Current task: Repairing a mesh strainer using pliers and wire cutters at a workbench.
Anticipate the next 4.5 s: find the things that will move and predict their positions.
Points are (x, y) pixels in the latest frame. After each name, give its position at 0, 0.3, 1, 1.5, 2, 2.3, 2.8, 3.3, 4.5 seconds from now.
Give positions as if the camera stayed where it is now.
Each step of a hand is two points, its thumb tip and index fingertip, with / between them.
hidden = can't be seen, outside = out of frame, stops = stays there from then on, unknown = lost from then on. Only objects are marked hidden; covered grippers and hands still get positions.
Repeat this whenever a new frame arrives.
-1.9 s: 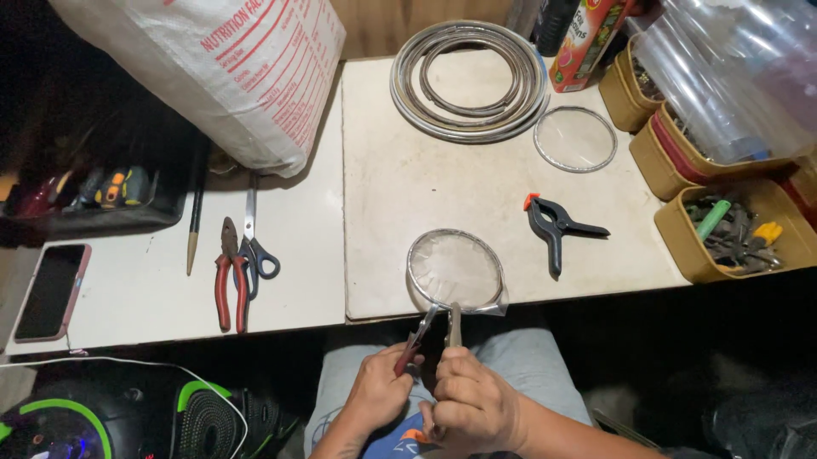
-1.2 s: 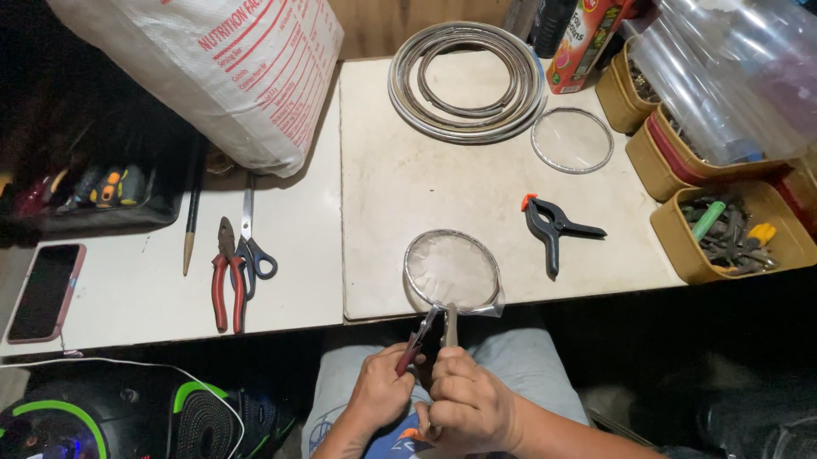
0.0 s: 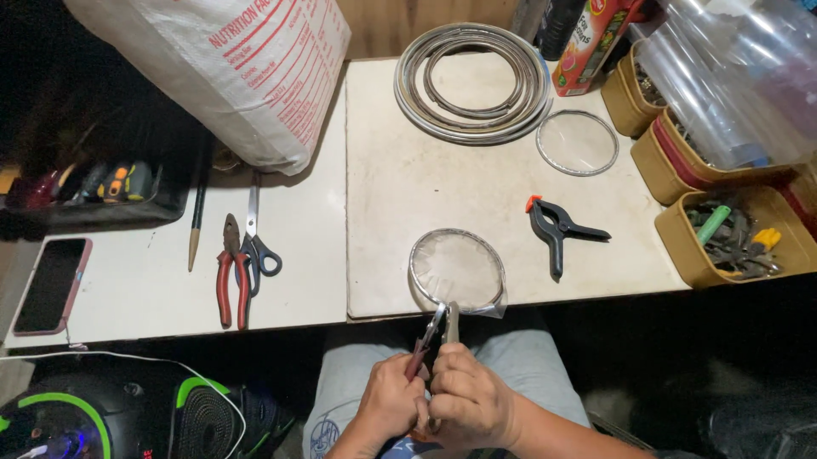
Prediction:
slip-joint pliers with dark red handles: (426, 339) (423, 340) (405, 338) (408, 337) (414, 337) (415, 340) (419, 339) (410, 333) (419, 340)
left hand: (413, 378)/(419, 382) (404, 384)/(418, 383) (384, 379)/(399, 375) (390, 378)/(384, 382) (402, 372)/(390, 383) (391, 387)/(391, 389) (404, 375)/(394, 384) (391, 376)/(398, 377) (402, 376)/(394, 384)
right hand: (417, 404)/(441, 410) (418, 404)/(442, 411) (418, 411)/(428, 423) (418, 408)/(427, 418) (415, 422)/(423, 412) (415, 420)/(424, 415) (413, 411)/(426, 412) (418, 406)/(433, 412) (421, 413)/(435, 414)

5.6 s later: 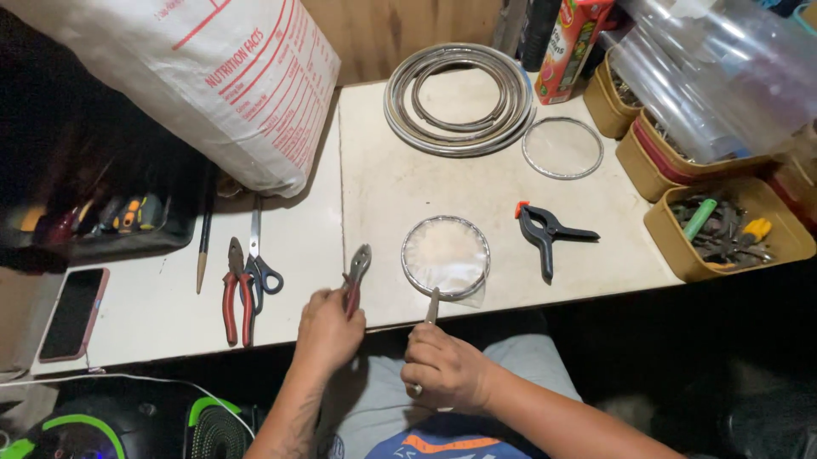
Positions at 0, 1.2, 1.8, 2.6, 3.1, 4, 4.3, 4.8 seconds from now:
metal strainer ring with translucent mesh: (446, 258) (445, 260) (446, 246) (409, 357) (453, 251) (447, 278) (446, 276) (452, 273)
silver locking pliers: (431, 315) (332, 258) (313, 274) stops
left hand: (358, 312)/(346, 297) (345, 287)/(332, 268) (402, 279)/(411, 273) (403, 290)/(400, 269) (410, 306)/(416, 299) (445, 337)/(469, 319) (457, 338)/(457, 329) (456, 306)/(451, 300)
right hand: (406, 374)/(411, 377) (479, 265)/(494, 264) (501, 276)/(511, 281) (470, 363)/(495, 355) (493, 301)/(494, 287) (487, 311)/(472, 309) (482, 312)/(475, 312) (485, 287)/(477, 294)

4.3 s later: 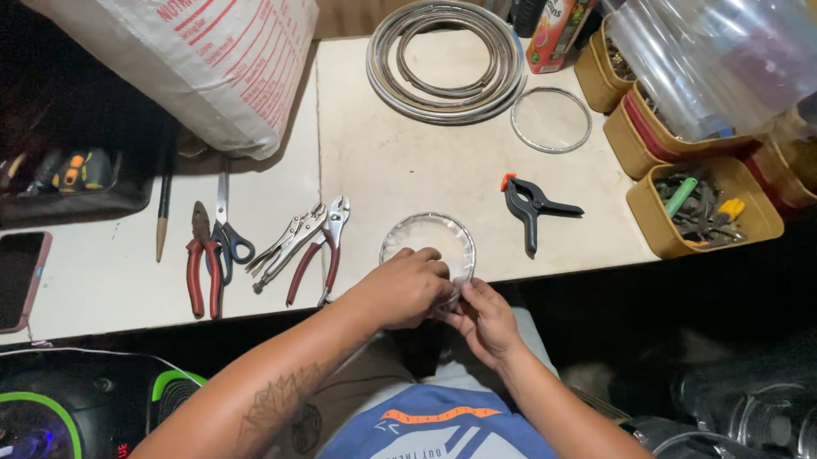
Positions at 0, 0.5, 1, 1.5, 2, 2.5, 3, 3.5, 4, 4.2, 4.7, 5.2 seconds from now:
metal strainer ring with translucent mesh: (429, 249) (435, 245) (437, 243) (440, 250) stops
silver locking pliers: (288, 244) (288, 244) (288, 244) (288, 244) (288, 244) (288, 244) (288, 244) (294, 236) (298, 219) (283, 214) (172, 255) (376, 324)
left hand: (439, 311)/(439, 302) (439, 279)/(433, 273) (443, 272)/(438, 268) (425, 289)/(427, 280) (436, 280)/(432, 275) (444, 274)/(440, 270) (429, 261)/(420, 248) (271, 262)/(268, 249) (287, 249)/(275, 239) (268, 238)/(259, 239) (243, 287)/(218, 228) (376, 399)/(403, 324)
right hand: (464, 285)/(457, 285) (468, 260)/(460, 267) (447, 270)/(456, 260) (447, 285)/(458, 275) (447, 285)/(457, 275) (444, 286)/(453, 283) (442, 286)/(451, 286) (443, 286)/(452, 283) (445, 285)/(452, 281) (446, 285)/(454, 282) (449, 287)/(448, 283) (449, 286)/(447, 286)

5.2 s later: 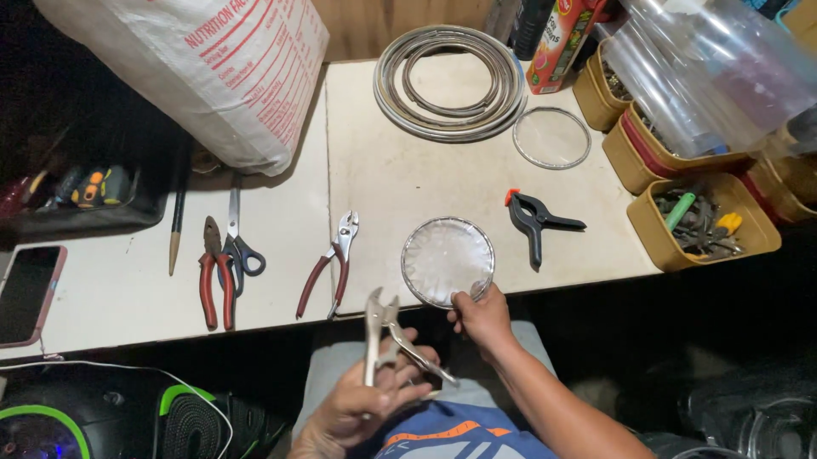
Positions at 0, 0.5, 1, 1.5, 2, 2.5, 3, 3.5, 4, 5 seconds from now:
metal strainer ring with translucent mesh: (448, 263) (446, 261) (446, 261) (446, 262) (446, 262) (445, 263) (447, 262) (444, 267) (446, 268) (444, 247)
silver locking pliers: (388, 334) (434, 350) (440, 349) (444, 349) (447, 349) (447, 348) (444, 347) (438, 348) (441, 350) (431, 337)
left hand: (388, 409)/(413, 335) (433, 406)/(443, 370) (442, 403)/(449, 372) (450, 400)/(452, 372) (455, 397)/(454, 378) (453, 397)/(457, 376) (445, 396)/(452, 377) (439, 398)/(446, 375) (448, 400)/(448, 379) (422, 378)/(424, 381)
right hand: (456, 298)/(455, 298) (456, 295)/(458, 301) (455, 295)/(462, 304) (455, 294)/(462, 299) (457, 294)/(466, 302) (456, 295)/(464, 302) (455, 297)/(459, 315) (452, 299)/(456, 314) (448, 299)/(454, 320) (448, 277)/(462, 303)

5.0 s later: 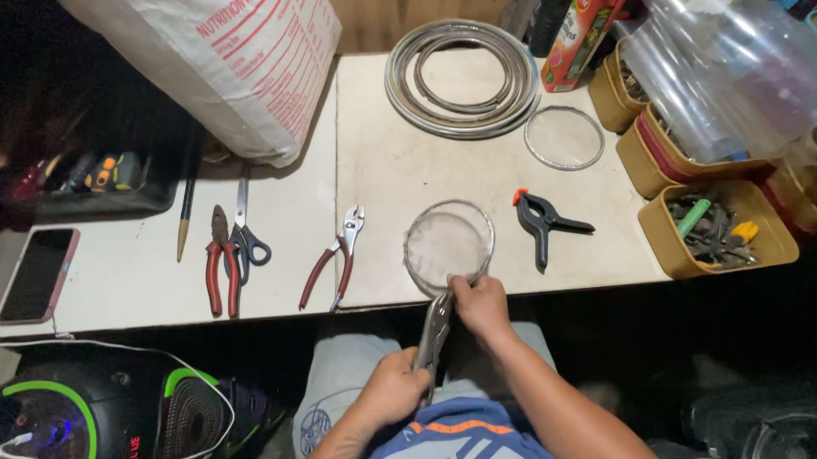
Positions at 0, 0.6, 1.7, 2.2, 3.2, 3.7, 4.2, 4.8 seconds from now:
metal strainer ring with translucent mesh: (449, 246) (446, 232) (444, 232) (448, 233) (450, 233) (445, 235) (433, 251) (444, 260)
silver locking pliers: (433, 337) (407, 319) (441, 317) (448, 316) (449, 316) (443, 319) (423, 337) (425, 346)
left hand: (421, 377)/(424, 380) (380, 376)/(423, 317) (448, 368)/(449, 289) (460, 370)/(462, 340) (461, 368)/(463, 340) (455, 366)/(457, 343) (426, 384)/(432, 366) (426, 396)/(435, 378)
right hand: (453, 276)/(466, 304) (453, 260)/(460, 278) (453, 263)/(461, 279) (455, 263)/(460, 278) (456, 264)/(464, 279) (447, 267)/(458, 294) (462, 358)/(469, 371) (443, 300)/(450, 321)

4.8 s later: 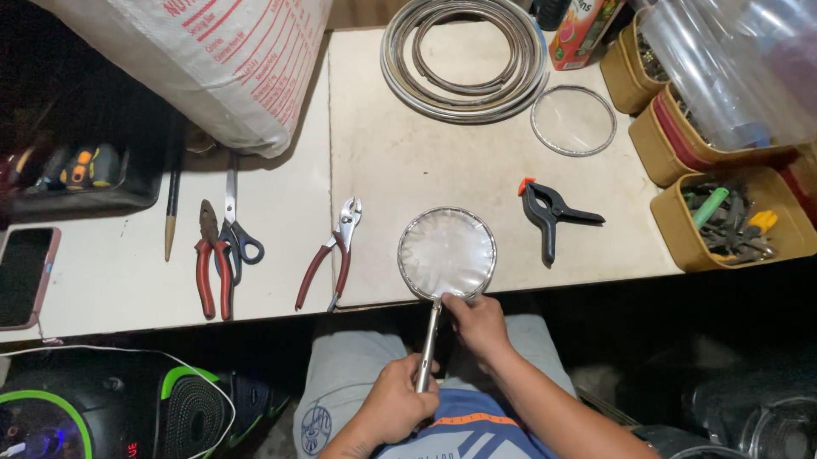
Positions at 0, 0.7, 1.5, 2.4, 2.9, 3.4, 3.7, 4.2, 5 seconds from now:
slip-joint pliers with dark red handles: (340, 240) (340, 240) (340, 240) (340, 240) (340, 240) (340, 240) (340, 240) (345, 246) (389, 333)
silver locking pliers: (428, 344) (431, 345) (431, 347) (429, 346) (427, 342) (431, 322) (439, 311) (446, 318) (447, 334)
left hand: (429, 396)/(439, 376) (431, 398)/(440, 378) (431, 398)/(440, 379) (429, 395)/(432, 388) (427, 392)/(430, 387) (437, 349)/(423, 371) (436, 316)/(410, 364) (347, 276)/(329, 263) (380, 375)/(398, 358)
right hand: (446, 295)/(453, 316) (451, 294)/(453, 315) (450, 296)/(456, 313) (451, 294)/(455, 313) (446, 292)/(458, 318) (413, 417)/(398, 405) (399, 413)/(379, 393) (404, 399)/(420, 400) (407, 404)/(434, 419)

